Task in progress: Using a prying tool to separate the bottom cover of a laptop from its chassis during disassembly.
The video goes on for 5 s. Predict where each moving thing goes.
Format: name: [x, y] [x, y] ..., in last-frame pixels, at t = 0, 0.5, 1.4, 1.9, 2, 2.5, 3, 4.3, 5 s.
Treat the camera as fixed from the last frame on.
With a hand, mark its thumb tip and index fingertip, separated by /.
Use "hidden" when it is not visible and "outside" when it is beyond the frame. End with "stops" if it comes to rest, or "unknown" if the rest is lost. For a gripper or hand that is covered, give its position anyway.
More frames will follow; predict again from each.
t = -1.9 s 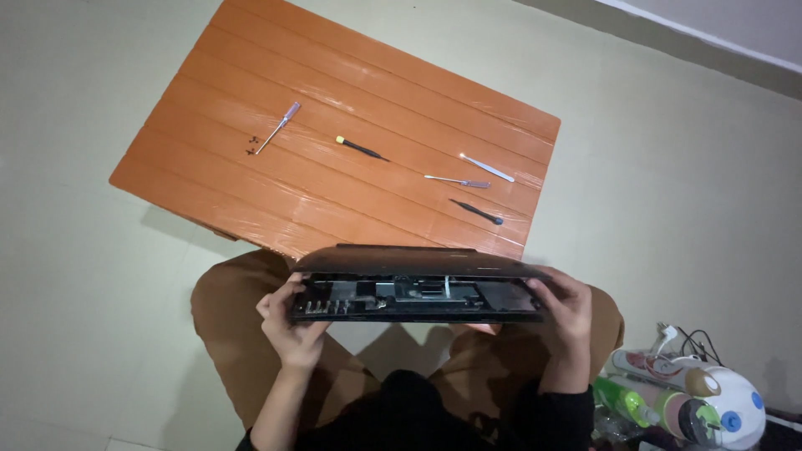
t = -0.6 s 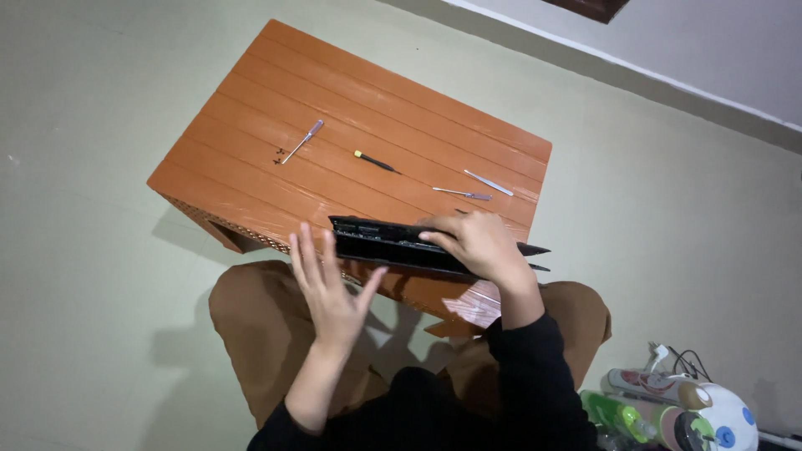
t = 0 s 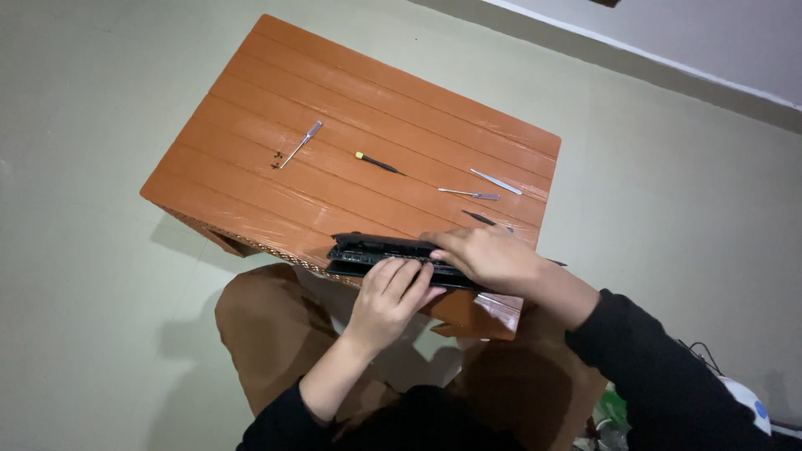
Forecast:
black laptop: [429, 262] [421, 241] [402, 230] stops
left hand: [443, 284]/[435, 264] [429, 259]/[424, 254] [396, 282]/[399, 273] [396, 286]/[398, 277] stops
right hand: [436, 254]/[428, 243] [427, 230]/[427, 221] [399, 242]/[399, 222] [402, 233]/[403, 217] [402, 233]/[403, 218] [402, 232]/[403, 218] [403, 230]/[407, 218] [402, 230]/[405, 217] [398, 255]/[395, 235]

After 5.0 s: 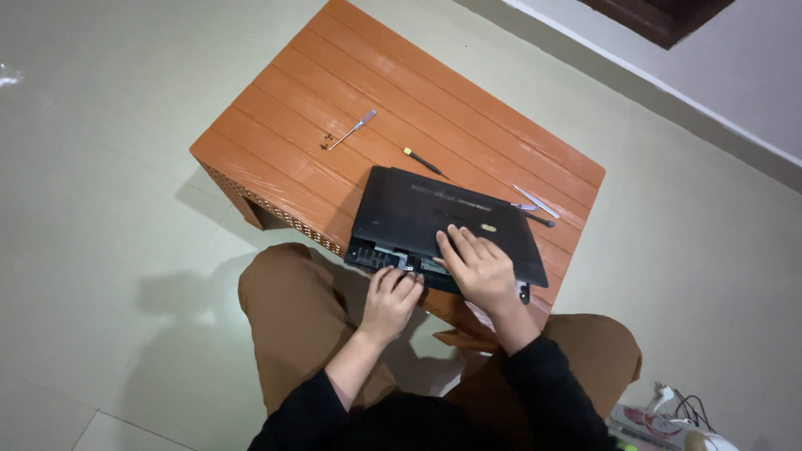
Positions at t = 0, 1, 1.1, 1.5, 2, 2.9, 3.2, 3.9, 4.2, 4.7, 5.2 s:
black laptop: [445, 232] [447, 229] [447, 229] [441, 229] [441, 228] [443, 228] [443, 226] [429, 214] [412, 209] [411, 220] [436, 221]
left hand: [421, 287]/[424, 277] [423, 280]/[423, 275] [423, 281]/[423, 276] [423, 279]/[418, 275] [421, 279]/[417, 276] [423, 277]/[415, 280] [422, 275]/[416, 274] [401, 250]/[400, 244] [406, 251]/[360, 226] [393, 252]/[362, 245] [388, 242]/[364, 246]
right hand: [438, 255]/[438, 234] [433, 265]/[439, 240] [430, 269]/[439, 245] [548, 289]/[540, 278] [511, 309]/[517, 291] [540, 246]/[527, 223] [520, 204]/[513, 199] [470, 189]/[475, 186] [458, 187]/[466, 188] [465, 188]/[472, 203] [493, 205]/[480, 201]

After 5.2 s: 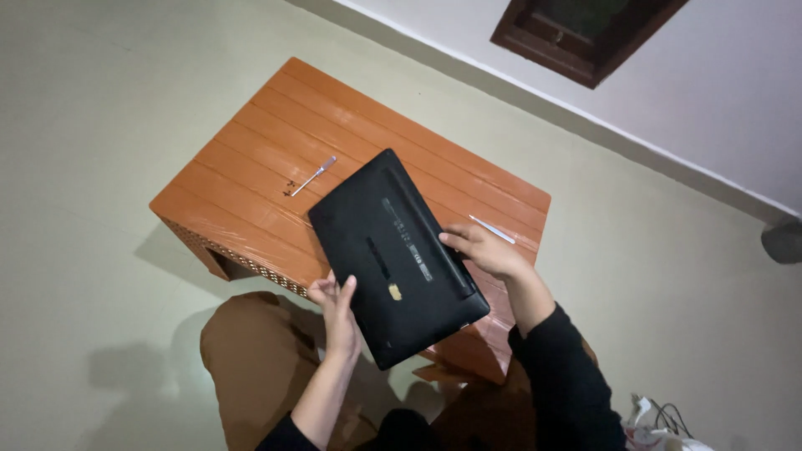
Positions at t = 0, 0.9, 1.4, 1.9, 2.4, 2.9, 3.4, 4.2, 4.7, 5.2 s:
black laptop: [396, 257] [382, 263] stops
left hand: [351, 281]/[328, 288] [367, 289]/[330, 289] stops
right hand: [446, 238]/[435, 235] [443, 329]/[421, 239] [441, 325]/[412, 250] [441, 324]/[414, 246] [436, 329]/[411, 251] [432, 328]/[410, 247] [437, 317]/[416, 248] [439, 329]/[416, 248] [431, 331]/[418, 248] [431, 329]/[422, 250]

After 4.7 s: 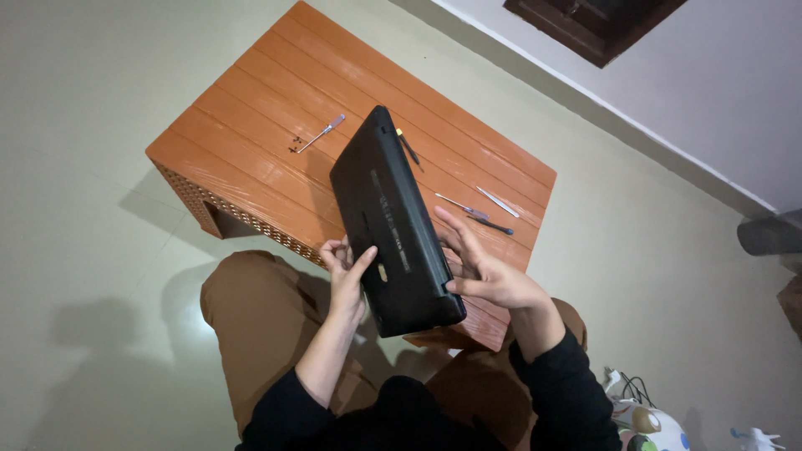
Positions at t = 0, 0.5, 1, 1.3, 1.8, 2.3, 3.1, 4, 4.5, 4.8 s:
black laptop: [392, 225] [391, 223] [391, 224] [393, 223] [405, 228] [422, 234] [423, 227] [446, 242] [456, 248] [467, 248]
left hand: [376, 252]/[340, 247] [375, 250]/[339, 246] [375, 251]/[339, 246] [376, 249]/[339, 245] [387, 232]/[365, 232] [397, 237]/[381, 237] [400, 235]/[390, 234] [412, 252]/[393, 231] [478, 321]/[491, 207] [478, 320]/[505, 205]
right hand: [445, 288]/[436, 205] [444, 286]/[439, 207] [443, 284]/[441, 209] [442, 289]/[442, 208] [449, 316]/[432, 265] [462, 297]/[451, 249] [447, 297]/[473, 219] [467, 333]/[472, 261] [475, 345]/[490, 250] [469, 335]/[499, 244]

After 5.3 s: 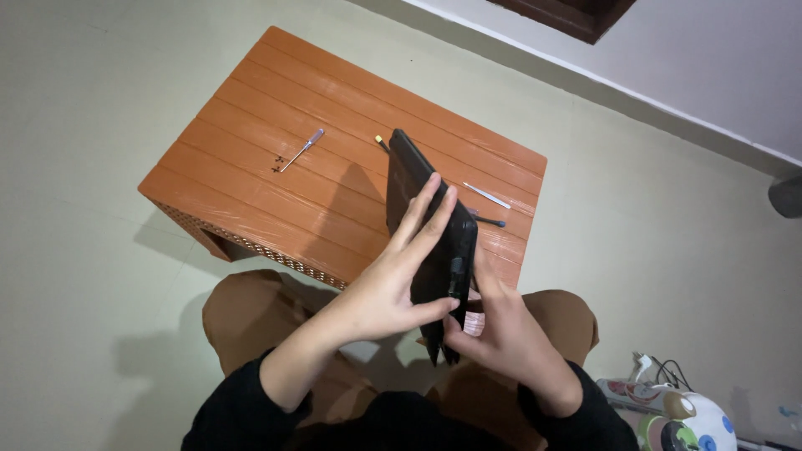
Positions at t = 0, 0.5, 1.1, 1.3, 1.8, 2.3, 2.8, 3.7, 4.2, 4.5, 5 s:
left hand: [447, 305]/[456, 193] [452, 303]/[460, 190] [451, 301]/[459, 190] [458, 314]/[441, 189] [462, 338]/[420, 227] [448, 331]/[419, 222] [441, 334]/[424, 227] [426, 337]/[419, 233] [420, 338]/[418, 235] [423, 334]/[419, 232] [447, 325]/[417, 231]
right hand: [454, 325]/[460, 229] [463, 324]/[466, 222] [462, 320]/[468, 224] [458, 315]/[464, 223] [461, 307]/[463, 207] [459, 319]/[466, 207] [457, 323]/[469, 209] [461, 326]/[473, 219] [462, 328]/[471, 216] [460, 323]/[468, 217] [451, 327]/[470, 214]

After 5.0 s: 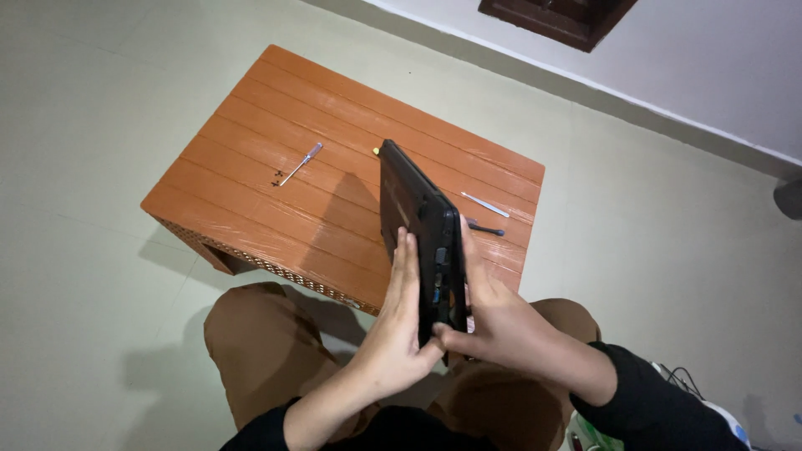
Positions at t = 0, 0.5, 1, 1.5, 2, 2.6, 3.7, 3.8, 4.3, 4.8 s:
black laptop: [422, 241] [419, 237] [400, 244] [355, 260] [380, 247] [422, 246] [476, 277] [476, 276] [464, 274] [451, 275]
flat metal prying tool: [486, 204] [486, 204] [479, 199] [489, 185] [462, 252] [512, 271] [570, 216] [563, 212] [559, 183] [526, 222]
left hand: [442, 332]/[409, 239] [414, 325]/[395, 237] [416, 338]/[384, 260] [406, 326]/[322, 270] [431, 313]/[363, 252] [479, 291]/[402, 233] [468, 321]/[465, 270] [484, 278]/[507, 278] [510, 278]/[506, 265] [511, 262]/[516, 262]
right hand: [447, 334]/[462, 221] [529, 203]/[520, 177] [491, 211]/[491, 201] [497, 194]/[498, 188] [476, 325]/[441, 251] [498, 320]/[483, 279] [558, 248]/[537, 234] [555, 244]/[535, 232] [557, 247]/[541, 219] [708, 238]/[757, 217]

